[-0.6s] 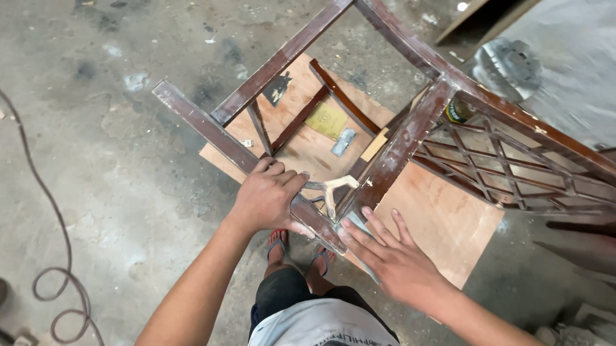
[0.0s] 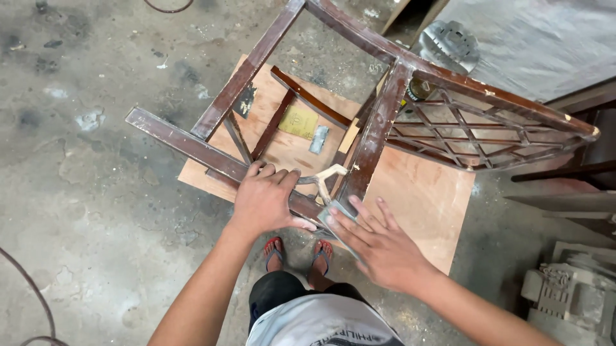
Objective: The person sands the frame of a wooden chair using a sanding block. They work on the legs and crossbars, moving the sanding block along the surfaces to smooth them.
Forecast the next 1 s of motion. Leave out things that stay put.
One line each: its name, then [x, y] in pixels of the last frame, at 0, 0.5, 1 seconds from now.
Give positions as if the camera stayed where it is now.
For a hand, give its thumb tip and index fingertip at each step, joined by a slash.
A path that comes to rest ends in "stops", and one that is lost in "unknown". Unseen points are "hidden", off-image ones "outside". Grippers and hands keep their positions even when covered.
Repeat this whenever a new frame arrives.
gray folded sandpaper: [338, 220] [329, 217] [450, 264]
left hand: [313, 236]/[294, 176] [314, 228]/[298, 175] [364, 281]/[378, 242]
right hand: [355, 262]/[330, 222] [354, 244]/[319, 218] [452, 270]/[448, 266]

